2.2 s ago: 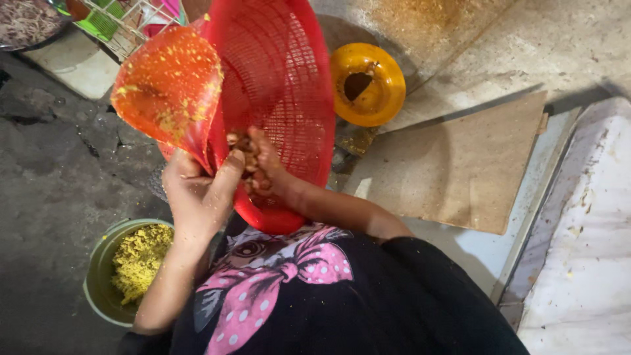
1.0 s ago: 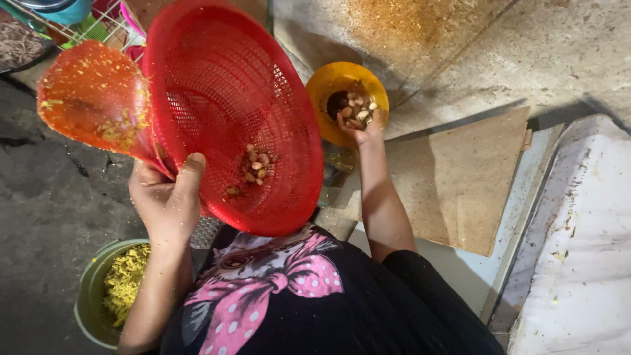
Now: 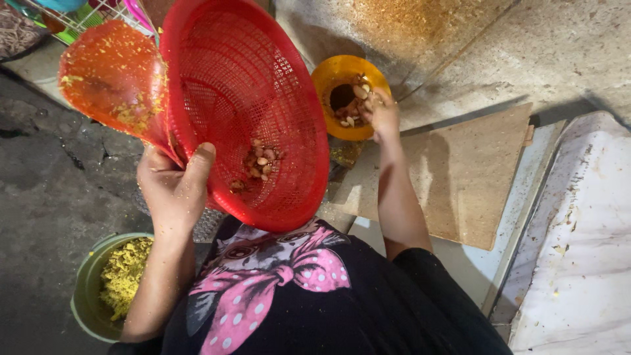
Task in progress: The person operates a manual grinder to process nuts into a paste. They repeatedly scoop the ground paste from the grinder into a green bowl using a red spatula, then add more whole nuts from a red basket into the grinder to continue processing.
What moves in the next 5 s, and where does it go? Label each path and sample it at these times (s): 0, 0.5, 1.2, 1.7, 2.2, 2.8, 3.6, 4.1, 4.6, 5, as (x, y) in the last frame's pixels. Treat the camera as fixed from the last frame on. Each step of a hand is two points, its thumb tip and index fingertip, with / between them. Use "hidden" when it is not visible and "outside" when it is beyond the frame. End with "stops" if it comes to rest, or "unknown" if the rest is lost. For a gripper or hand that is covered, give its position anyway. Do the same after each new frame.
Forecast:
red plastic basket: (246, 113) (247, 114) (246, 113) (245, 111) (241, 112) (236, 113) (244, 136) (240, 157) (230, 139) (209, 154)
orange-red spatula: (118, 87) (119, 88) (123, 85) (123, 85) (117, 90) (121, 93) (149, 137) (213, 105) (103, 125) (72, 169)
handful of nuts: (260, 162) (261, 162) (261, 162) (262, 158) (259, 158) (251, 157) (240, 157) (267, 156) (310, 155) (358, 104)
left hand: (206, 146)/(197, 137) (206, 145)/(195, 132) (208, 145)/(197, 131) (207, 144)/(197, 132) (205, 147)/(189, 130) (204, 147)/(198, 136) (223, 190)/(213, 184) (243, 173)/(230, 168) (184, 170)/(172, 164) (143, 192)/(133, 180)
right hand: (373, 95)/(373, 88) (357, 99)/(359, 100) (346, 107)/(348, 95) (337, 122)/(337, 107) (352, 101)/(369, 80) (333, 99)/(335, 91) (248, 147)/(254, 132) (225, 172)/(215, 177) (335, 123)/(319, 131) (381, 92)/(371, 92)

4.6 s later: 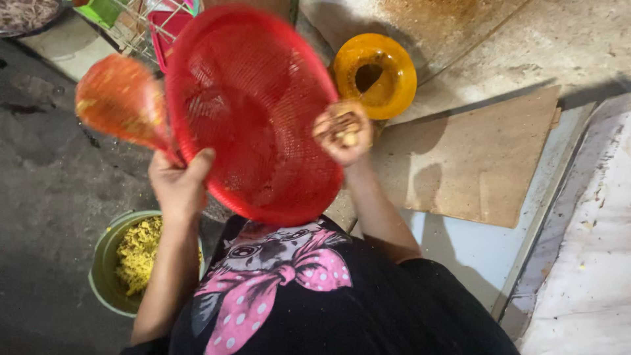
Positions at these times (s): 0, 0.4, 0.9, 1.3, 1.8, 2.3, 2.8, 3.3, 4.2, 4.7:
red plastic basket: (254, 116) (227, 135) (199, 146) (194, 154) (201, 164) (195, 183) stops
orange-red spatula: (126, 105) (94, 152) (102, 180) (120, 188) (125, 185) (249, 44) (374, 62) (377, 73) (466, 76) (445, 92)
yellow funnel dish with hole: (375, 76) (375, 76) (375, 76) (375, 76) (375, 76) (375, 76) (375, 76) (363, 75) (392, 21) (391, 56)
handful of nuts: (342, 128) (378, 82) (366, 51) (366, 51) hidden hidden hidden hidden hidden hidden
left hand: (205, 151)/(193, 144) (163, 175)/(153, 163) (157, 185)/(138, 173) (141, 191)/(138, 207) (144, 193)/(150, 204) (247, 76)/(245, 75) (369, 91)/(368, 95) (337, 134)/(350, 116) (359, 65)/(367, 59) (351, 86)/(356, 82)
right hand: (355, 103)/(338, 111) (398, 72)/(387, 72) (392, 45)/(390, 47) (382, 50)/(383, 58) (363, 56)/(360, 52) (375, 60)/(370, 53) (377, 98)/(371, 90) (388, 95)/(386, 99) (443, 113)/(449, 101) (418, 118)/(432, 111)

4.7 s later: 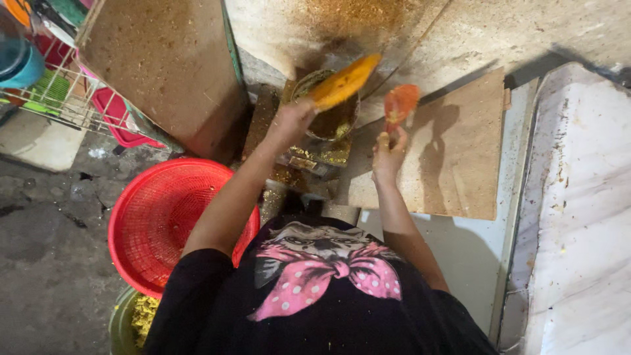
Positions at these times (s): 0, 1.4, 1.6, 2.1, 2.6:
orange-red spatula: (399, 106) (346, 61) (324, 113) (339, 97) (308, 126)
yellow funnel dish with hole: (341, 83) (305, 52) (292, 39) (185, 207) (192, 218)
left hand: (314, 114)/(318, 109) (270, 64)/(275, 57) (263, 57)/(266, 49) (181, 217)/(177, 214) (235, 189)/(230, 173)
right hand: (381, 133)/(392, 124) (362, 91)/(362, 67) (341, 131)/(341, 108) (348, 107)/(341, 97) (319, 120)/(321, 124)

